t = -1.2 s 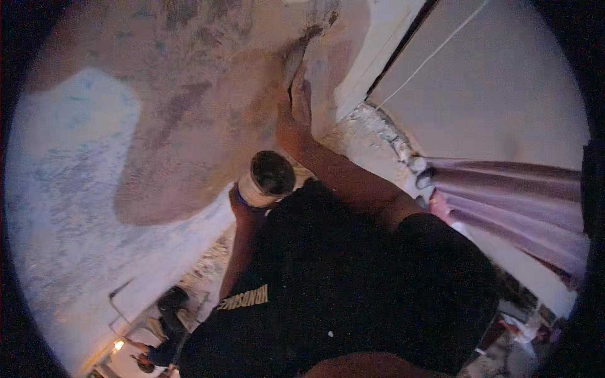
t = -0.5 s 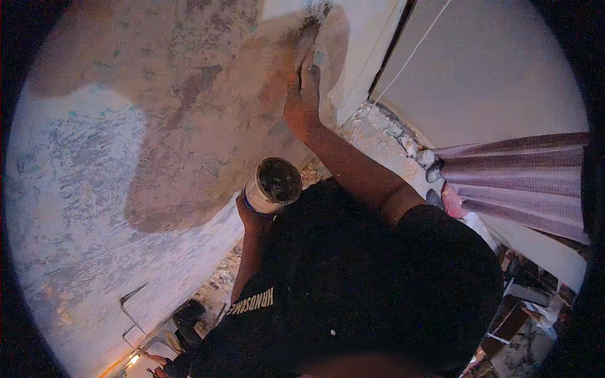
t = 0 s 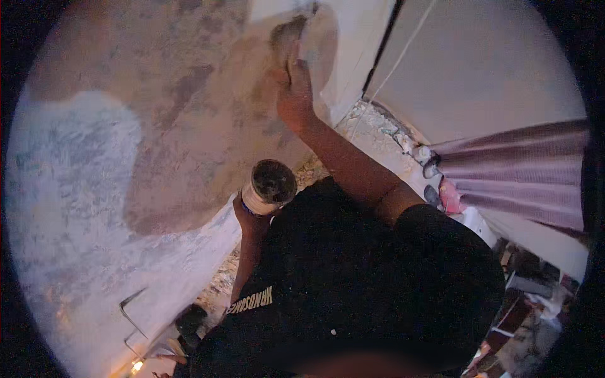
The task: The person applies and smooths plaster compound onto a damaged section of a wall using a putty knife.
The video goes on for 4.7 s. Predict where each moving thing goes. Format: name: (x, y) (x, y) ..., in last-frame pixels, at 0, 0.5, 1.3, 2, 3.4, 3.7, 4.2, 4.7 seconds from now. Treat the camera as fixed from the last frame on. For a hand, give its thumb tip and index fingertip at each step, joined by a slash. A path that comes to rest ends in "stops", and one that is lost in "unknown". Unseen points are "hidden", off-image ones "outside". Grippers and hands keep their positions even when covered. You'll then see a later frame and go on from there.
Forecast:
small white plaster tub: (268, 188) (286, 181) (271, 175) (286, 168) (285, 171) (278, 177) (280, 177) (283, 177)
putty knife: (288, 49) (294, 54) (318, 85) (317, 151) (308, 54) (304, 53) (288, 49) (263, 38)
left hand: (279, 204)/(258, 191) (270, 185)/(274, 179) (266, 180)/(263, 163) (278, 177)/(266, 159) (297, 187)/(279, 172) (288, 186)/(274, 175) (283, 184)/(271, 175) (284, 192)/(272, 175)
right hand: (283, 70)/(300, 42) (288, 81)/(304, 52) (333, 101)/(326, 95) (352, 143)/(327, 141) (296, 77)/(292, 73) (294, 71)/(287, 71) (281, 60)/(275, 62) (284, 65)/(285, 56)

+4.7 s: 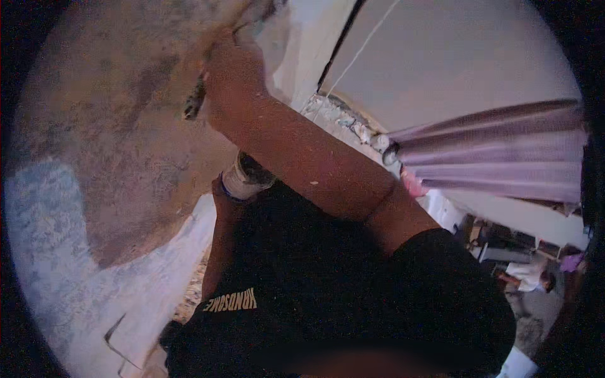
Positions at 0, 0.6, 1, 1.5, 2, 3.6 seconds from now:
small white plaster tub: (248, 177) (247, 186) (247, 183) (264, 178) (249, 188) (257, 177)
putty knife: (236, 26) (264, 35) (258, 41) (290, 53) (281, 45) (248, 97)
left hand: (250, 192)/(236, 176) (253, 198)/(240, 184) (254, 197)/(240, 180) (266, 189)/(258, 172) (239, 195)/(236, 185) (251, 188)/(248, 175)
right hand: (258, 54)/(257, 46) (256, 56)/(263, 47) (245, 57)/(238, 61) (271, 67)/(269, 65) (273, 55)/(265, 64) (266, 128)/(260, 86)

